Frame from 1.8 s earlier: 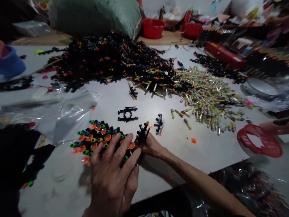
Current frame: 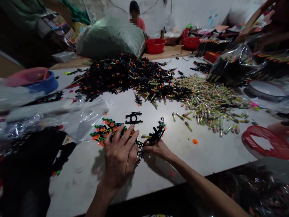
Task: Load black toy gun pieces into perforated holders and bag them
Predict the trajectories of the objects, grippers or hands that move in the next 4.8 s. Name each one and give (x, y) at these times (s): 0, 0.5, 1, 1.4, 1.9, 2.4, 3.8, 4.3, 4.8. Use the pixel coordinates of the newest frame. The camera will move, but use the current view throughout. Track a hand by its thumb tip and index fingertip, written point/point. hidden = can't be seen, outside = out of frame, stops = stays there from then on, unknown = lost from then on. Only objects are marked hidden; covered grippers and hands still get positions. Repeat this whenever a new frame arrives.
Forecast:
black toy gun: hidden hidden (159, 108) (159, 129) (157, 128) (147, 137) hidden hidden hidden
black toy gun: hidden hidden hidden hidden hidden hidden (153, 149) (154, 129) (153, 131)
right hand: (144, 149)/(146, 143) (143, 153)/(142, 151) (165, 116)/(165, 116) (151, 145)/(151, 143) (144, 142)/(147, 138) (141, 146)/(139, 146) (164, 136)/(159, 136) (157, 140)/(156, 137) (144, 142)/(145, 139)

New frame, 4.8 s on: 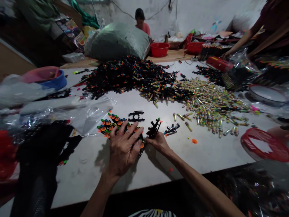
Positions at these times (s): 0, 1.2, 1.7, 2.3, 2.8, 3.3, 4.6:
clear plastic bag: hidden (92, 114) (92, 116) (87, 116) (36, 111) (44, 162) (125, 111)
left hand: (138, 141)/(143, 129) (98, 122)/(95, 119) (91, 117)/(88, 115) (74, 108)/(74, 106) (53, 123)/(62, 123) (32, 125)/(45, 124) (116, 127)/(123, 126)
right hand: (144, 139)/(146, 136) (153, 151)/(153, 146) (156, 144)/(157, 139) (151, 129)/(154, 123) (42, 97)/(61, 108) (12, 112)/(57, 128) (154, 122)/(146, 121)

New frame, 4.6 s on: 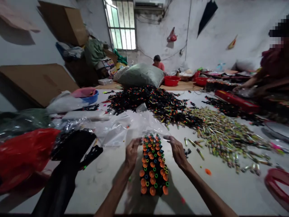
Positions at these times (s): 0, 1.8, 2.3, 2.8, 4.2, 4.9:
perforated holder loaded with toy guns: (153, 166) (143, 192) outside outside outside (158, 150)
clear plastic bag: (147, 128) (140, 167) (142, 184) (144, 208) outside (171, 163)
right hand: (170, 140)/(162, 139) (158, 192)/(155, 188) unknown

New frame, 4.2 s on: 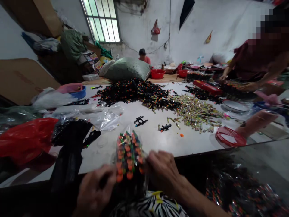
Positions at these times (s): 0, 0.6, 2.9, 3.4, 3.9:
perforated holder loaded with toy guns: (130, 162) (142, 114) (143, 120) stops
clear plastic bag: (130, 162) (148, 114) (145, 127) (143, 130) (144, 131)
left hand: (112, 173)/(114, 169) (135, 102)/(139, 99) (144, 144)/(148, 139) (151, 158)/(156, 150) (157, 157)/(161, 150)
right hand: (144, 163)/(144, 167) (161, 94)/(161, 97) (152, 145)/(148, 142) unknown

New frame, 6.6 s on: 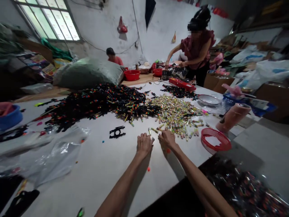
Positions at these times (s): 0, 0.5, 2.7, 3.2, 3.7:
flat black plastic frame: (117, 132) (117, 132) (77, 148) (43, 157) (43, 157)
black toy gun with blue and orange tips: (149, 140) (145, 159) (125, 170) stops
bunch of black toy guns: hidden hidden hidden (122, 106) (112, 126)
left hand: (153, 141)/(152, 139) (148, 157)/(150, 157) (79, 147)/(84, 140) (125, 110)/(124, 105) (121, 126)/(118, 122)
right hand: (162, 135)/(161, 135) (154, 148)/(152, 149) unknown

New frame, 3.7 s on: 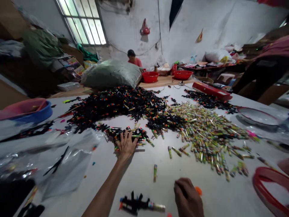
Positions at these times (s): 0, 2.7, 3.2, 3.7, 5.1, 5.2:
bunch of black toy guns: (126, 136) (128, 154) stops
left hand: (137, 137)/(133, 132) (80, 153)/(82, 149) (92, 125)/(90, 123) (108, 124)/(106, 123) outside outside

